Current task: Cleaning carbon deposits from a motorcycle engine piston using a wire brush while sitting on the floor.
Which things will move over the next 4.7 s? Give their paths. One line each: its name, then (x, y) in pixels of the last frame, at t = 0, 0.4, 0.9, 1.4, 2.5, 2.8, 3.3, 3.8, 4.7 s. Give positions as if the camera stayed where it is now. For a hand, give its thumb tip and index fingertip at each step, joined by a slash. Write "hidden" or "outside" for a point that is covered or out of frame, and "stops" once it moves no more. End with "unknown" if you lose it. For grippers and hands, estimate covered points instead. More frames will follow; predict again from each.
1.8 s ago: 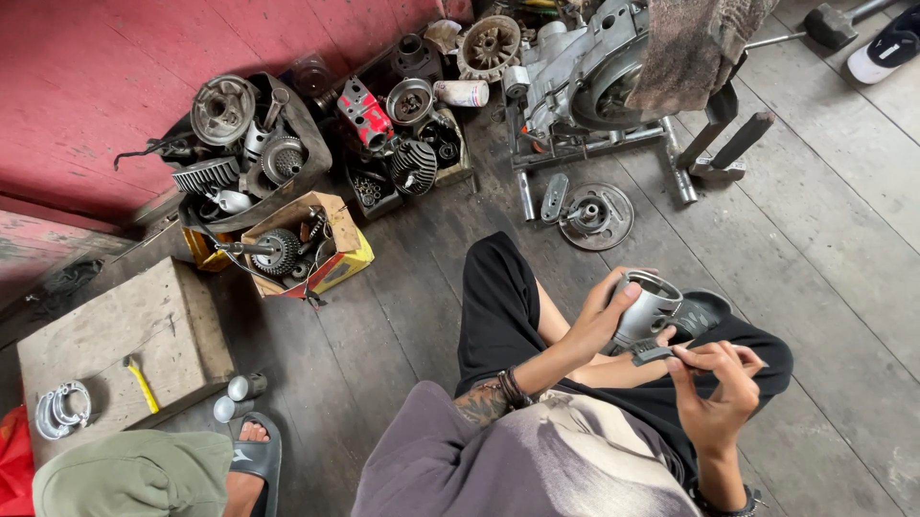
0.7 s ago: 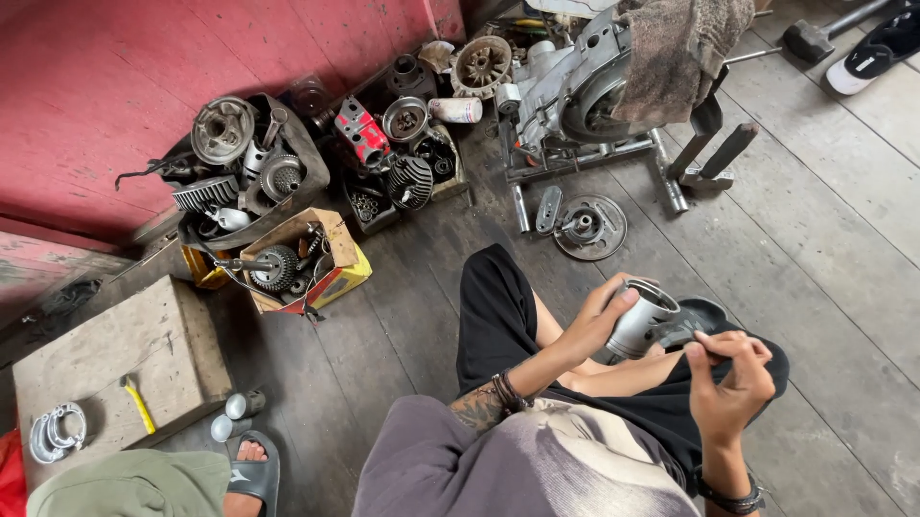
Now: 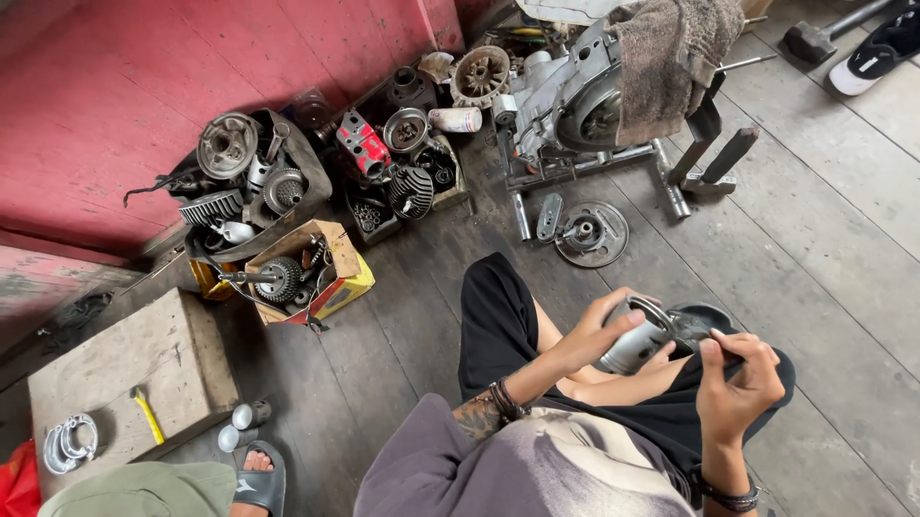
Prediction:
silver engine piston: (635, 336) (632, 334) (633, 322) (627, 319) (626, 326) (624, 317) (614, 312) (616, 329) (617, 330)
dark gray wire brush: (716, 337) (708, 353) (670, 356) (662, 355) (681, 343) (671, 353) (667, 345) (666, 347) (686, 370)
left hand: (643, 321)/(656, 309) (638, 320)/(644, 288) (638, 313)/(648, 292) (638, 312)/(644, 299) (639, 311)/(642, 297) (633, 301)/(637, 294) (598, 269)/(631, 292) (621, 287)/(639, 301) (607, 279)/(650, 303)
right hand: (691, 343)/(702, 342) (698, 362)/(704, 356) (659, 371)/(668, 369) (656, 364)/(663, 356) (668, 353)/(677, 351) (666, 357)/(677, 362) (656, 354)/(667, 354) (665, 359)/(673, 354) (669, 361)/(674, 363)

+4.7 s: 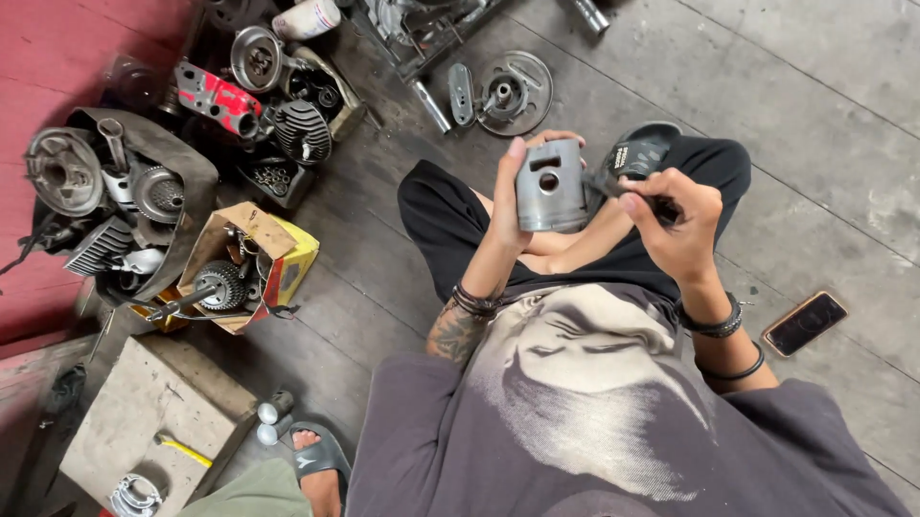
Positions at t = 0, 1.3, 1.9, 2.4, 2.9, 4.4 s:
silver engine piston: (552, 187) (570, 166) (574, 181) (579, 196) (598, 186) (603, 213)
dark gray wire brush: (640, 194) (683, 165) (683, 179) (664, 200) (710, 161) (709, 181)
left hand: (517, 134)/(578, 137) (543, 180)/(554, 157) (595, 228)/(578, 110) (596, 250)/(601, 126) (618, 222)/(604, 141) (599, 188)/(621, 166)
right hand: (619, 193)/(626, 191) (683, 172)/(683, 173) (674, 185)/(681, 175) (636, 213)/(659, 197) (665, 191)/(691, 179) (631, 211)/(666, 190)

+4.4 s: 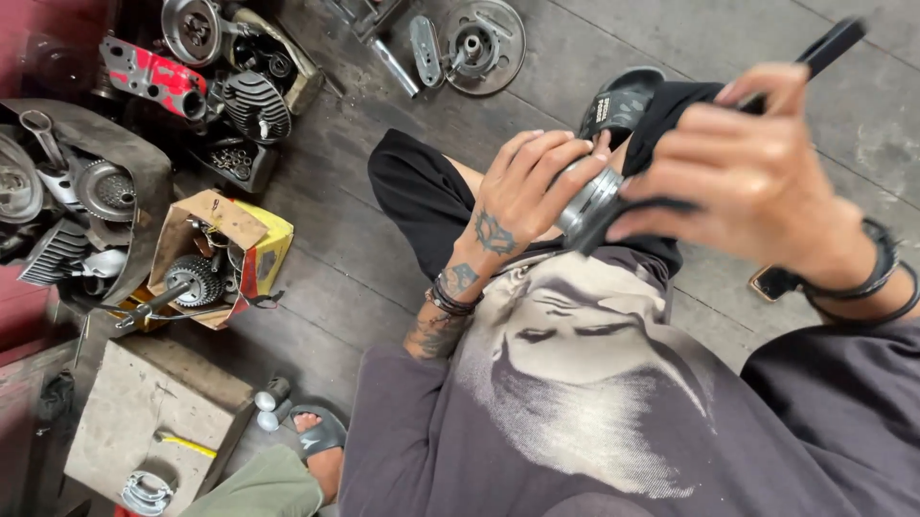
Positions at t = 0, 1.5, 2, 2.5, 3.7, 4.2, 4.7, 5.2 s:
silver engine piston: (586, 200) (584, 171) (578, 185) (581, 179) (585, 177) (573, 184) (571, 168) (551, 167)
dark gray wire brush: (697, 158) (672, 148) (786, 110) (730, 156) (667, 179) (688, 135) (668, 133) (675, 125)
left hand: (581, 172)/(601, 147) (604, 222)/(596, 110) (588, 218)/(620, 121) (572, 201)/(588, 137) (591, 205)/(563, 106) (594, 219)/(547, 107) (573, 212)/(545, 102) (574, 215)/(548, 107)
right hand: (614, 197)/(651, 172) (650, 152)/(669, 152) (776, 109)/(787, 106) (729, 164)/(736, 152) (650, 175)/(659, 179) (672, 149)/(676, 140) (662, 151)/(666, 137) (660, 145)/(663, 136)

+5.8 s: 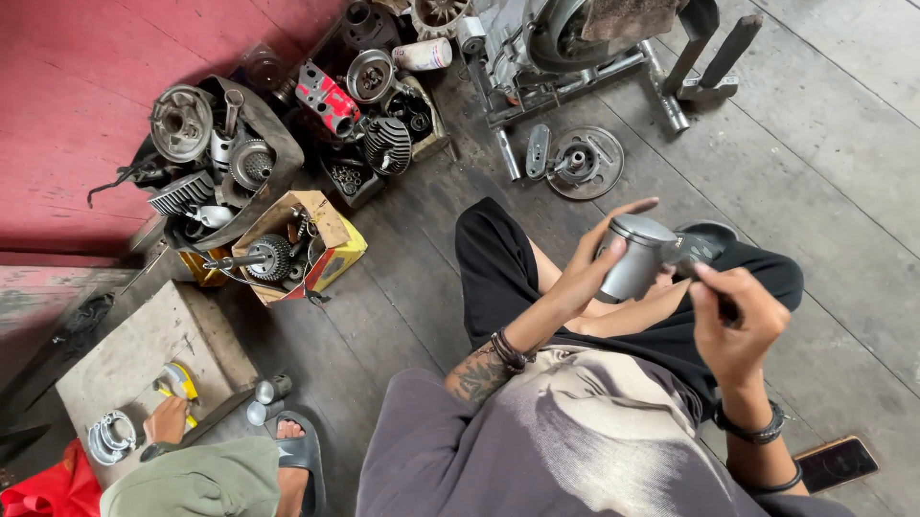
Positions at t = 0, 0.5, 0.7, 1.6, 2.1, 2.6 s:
silver engine piston: (632, 257) (646, 260) (645, 263) (648, 250) (626, 233) (645, 248)
dark gray wire brush: (709, 280) (721, 276) (710, 283) (707, 290) (720, 293) (736, 309)
left hand: (630, 240)/(654, 201) (632, 235)/(655, 201) (633, 236)/(653, 202) (656, 267)/(646, 209) (618, 223)/(621, 197) (610, 208)/(649, 209)
right hand: (696, 286)/(697, 277) (713, 276)/(716, 269) (704, 289)/(709, 282) (687, 284)/(698, 276) (746, 321)/(736, 293) (842, 358)/(780, 315)

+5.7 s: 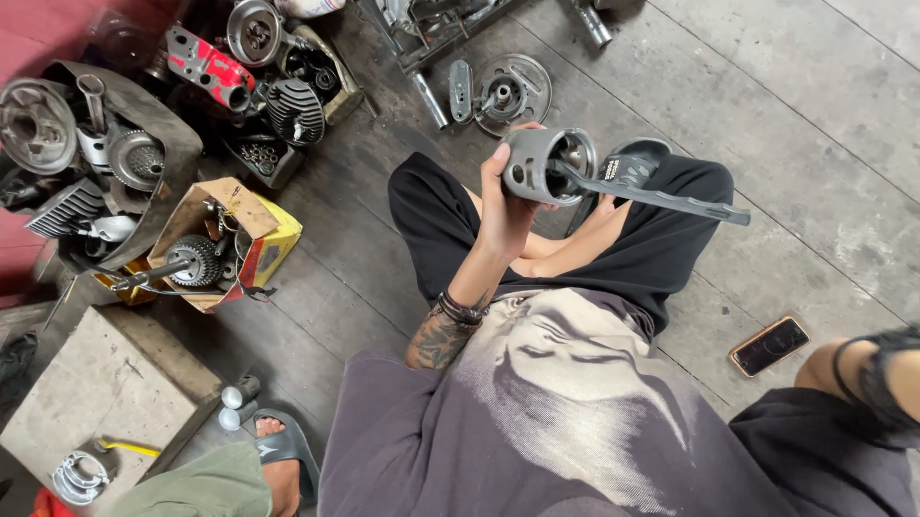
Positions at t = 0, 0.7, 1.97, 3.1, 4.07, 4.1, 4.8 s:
silver engine piston: (548, 165) (539, 191) (527, 202) (508, 172) (590, 199) (594, 201) (608, 215)
dark gray wire brush: (647, 197) (651, 233) (653, 249) (803, 146) (720, 273) (719, 276) (746, 255)
left hand: (501, 140)/(541, 129) (519, 190)/(536, 145) (497, 204)/(508, 149) (463, 167)/(505, 125) (540, 197)/(586, 169) (547, 200)/(588, 170) (582, 221)/(600, 176)
right hand: (754, 246)/(765, 187) (727, 247)/(676, 213) (728, 263)/(687, 235) (790, 197)/(751, 198) (801, 305)/(752, 273) (791, 306)/(741, 268) (821, 286)/(834, 282)

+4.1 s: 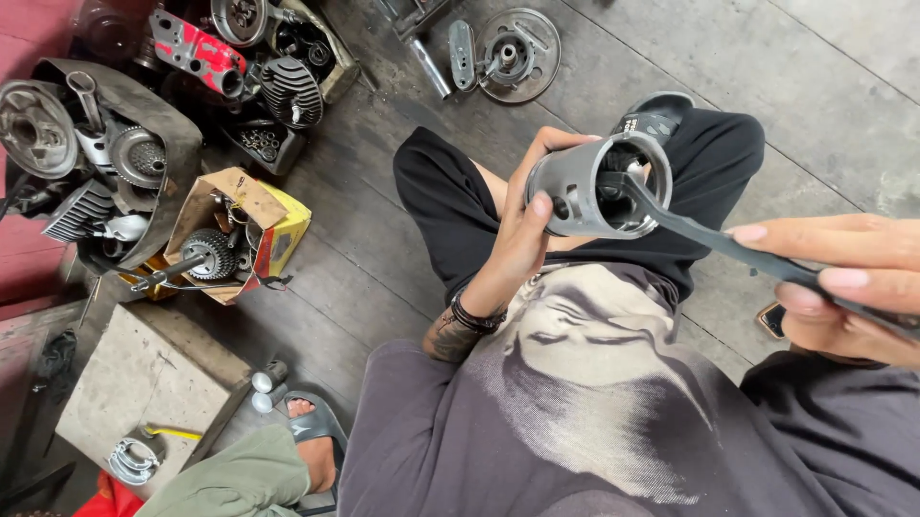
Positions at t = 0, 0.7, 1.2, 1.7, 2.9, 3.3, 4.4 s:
silver engine piston: (599, 187) (615, 201) (617, 222) (626, 237) (603, 224) (592, 220) (590, 227)
dark gray wire brush: (745, 254) (776, 234) (765, 267) (744, 278) hidden (764, 291) (734, 262)
left hand: (545, 192)/(592, 149) (586, 212)/(606, 155) (574, 186)/(624, 185) (595, 189)/(618, 218) (565, 172)/(624, 177) (544, 189)/(610, 175) (569, 235)/(597, 175)
right hand: (827, 285)/(770, 245) (864, 268)/(881, 263) (811, 309)/(851, 288) (835, 355)/(794, 310) unknown

